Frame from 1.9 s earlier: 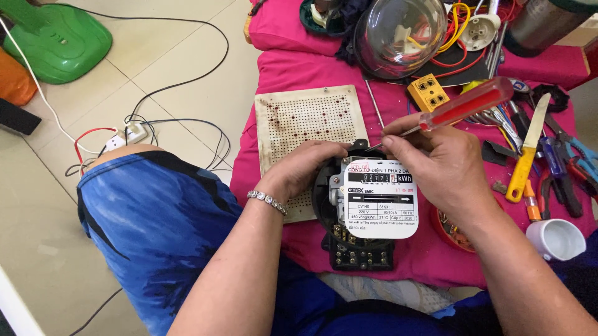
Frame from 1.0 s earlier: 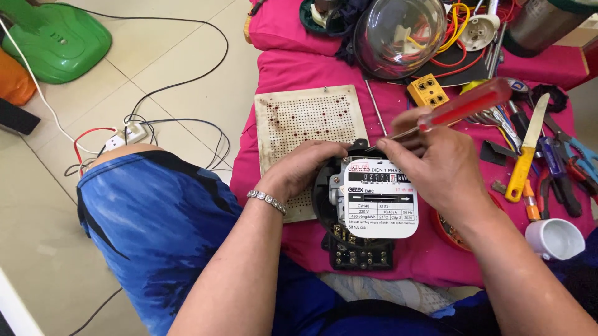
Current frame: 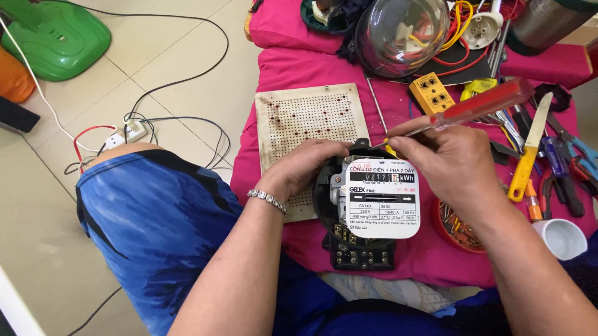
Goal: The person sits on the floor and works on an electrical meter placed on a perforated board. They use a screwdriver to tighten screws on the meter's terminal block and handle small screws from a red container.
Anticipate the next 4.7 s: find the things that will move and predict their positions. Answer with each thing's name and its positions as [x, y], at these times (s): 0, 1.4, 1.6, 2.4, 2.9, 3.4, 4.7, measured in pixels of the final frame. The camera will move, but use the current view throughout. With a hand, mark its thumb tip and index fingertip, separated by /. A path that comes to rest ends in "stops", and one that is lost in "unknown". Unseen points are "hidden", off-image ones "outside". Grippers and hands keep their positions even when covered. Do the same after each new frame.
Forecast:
electric meter with white faceplate: [368, 205] [368, 206] [367, 204] [352, 184] stops
long red-handled screwdriver: [440, 120] [426, 115] [446, 114] [523, 137] [465, 116] [425, 112] [392, 82]
left hand: [342, 151]/[355, 152] [345, 152]/[356, 156] [346, 149]/[356, 143] [320, 135]/[330, 129] stops
right hand: [399, 145]/[395, 137] [380, 136]/[384, 135] [399, 133]/[397, 129] [465, 130]/[458, 126] [409, 123]/[399, 124] [381, 126]/[378, 123] [360, 106]/[361, 103]

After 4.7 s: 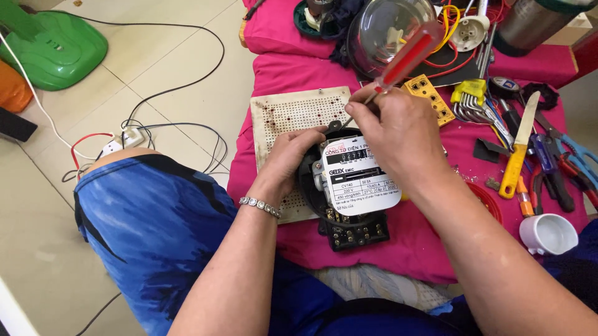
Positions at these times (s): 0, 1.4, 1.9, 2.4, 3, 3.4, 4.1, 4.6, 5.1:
long red-handled screwdriver: [384, 84] [363, 85] [362, 85] [370, 83] [372, 82] [368, 83] [411, 79] [418, 88] [406, 96]
right hand: [354, 108]/[355, 105] [347, 109]/[349, 113] [347, 108]/[353, 109] [350, 105]/[355, 105] [348, 106]/[362, 113] [348, 111]/[354, 114] [373, 105]/[370, 103] [379, 109]/[378, 105] [369, 116]/[368, 113]

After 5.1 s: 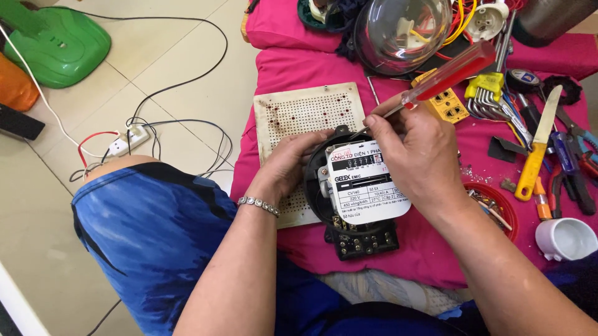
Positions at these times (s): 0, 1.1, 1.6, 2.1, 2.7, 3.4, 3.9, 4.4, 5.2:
long red-handled screwdriver: [413, 97] [400, 94] [406, 93] [392, 94] [406, 100] [404, 105] [394, 101] [415, 106] [412, 107]
left hand: [324, 136]/[330, 130] [326, 137]/[330, 133] [325, 138]/[330, 136] [326, 138]/[330, 136] [324, 138]/[335, 137] [325, 137]/[336, 138] stops
right hand: [373, 119]/[373, 116] [363, 112]/[367, 119] [368, 116]/[369, 118] [368, 122]/[357, 113] [371, 129]/[365, 126] [368, 130]/[361, 121] [368, 133]/[356, 128] [384, 138]/[376, 128] [369, 131]/[371, 122]

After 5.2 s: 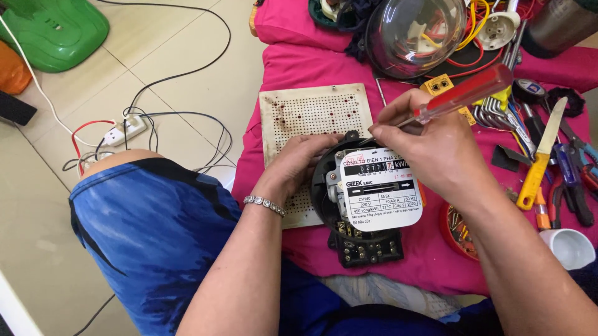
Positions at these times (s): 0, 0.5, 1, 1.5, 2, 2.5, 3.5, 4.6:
long red-handled screwdriver: [426, 113] [429, 110] [441, 111] [451, 108] [435, 111] [418, 112] [410, 104] [411, 93]
right hand: [380, 135]/[382, 126] [385, 134]/[393, 123] [390, 133]/[402, 118] [399, 131]/[408, 116] [388, 132]/[399, 119] [381, 140]/[381, 123] [380, 109]/[383, 111] [409, 86]/[418, 53]

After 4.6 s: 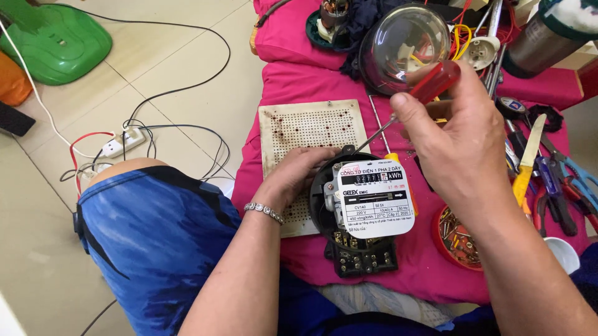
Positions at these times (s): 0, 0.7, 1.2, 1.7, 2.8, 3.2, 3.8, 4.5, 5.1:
electric meter with white faceplate: [362, 208] [360, 208] [359, 207] [360, 208] [359, 216] [356, 223] [354, 223] [358, 173] [354, 157]
long red-handled screwdriver: [404, 109] [423, 117] [432, 125] [448, 134] [492, 144] [472, 159] [415, 182] hidden hidden
left hand: [331, 153]/[340, 157] [332, 154]/[339, 158] [330, 153]/[338, 157] [332, 152]/[338, 159] [341, 164]/[341, 155] [345, 167]/[345, 169] [351, 165]/[339, 159] [315, 128]/[315, 139] [302, 122]/[302, 126]
right hand: [401, 103]/[409, 73] [447, 119]/[452, 52] [458, 130]/[450, 83] [472, 113]/[481, 104] [535, 122]/[548, 111] [498, 153]/[503, 152] [421, 179]/[420, 166] [440, 174]/[400, 181] [382, 171]/[387, 171]

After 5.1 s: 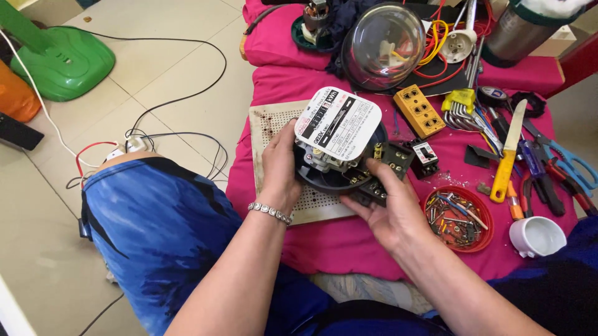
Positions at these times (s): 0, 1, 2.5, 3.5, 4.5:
electric meter with white faceplate: [344, 147] [362, 159] [384, 144] [343, 124] [315, 128]
left hand: [294, 117]/[295, 123] [314, 133]/[330, 141] [320, 138]/[338, 141] [297, 123]/[292, 109] [280, 100]/[272, 92]
right hand: [368, 157]/[376, 160] [393, 179]/[420, 131] [418, 165]/[441, 131] [369, 139]/[366, 145] [325, 166]/[322, 197]

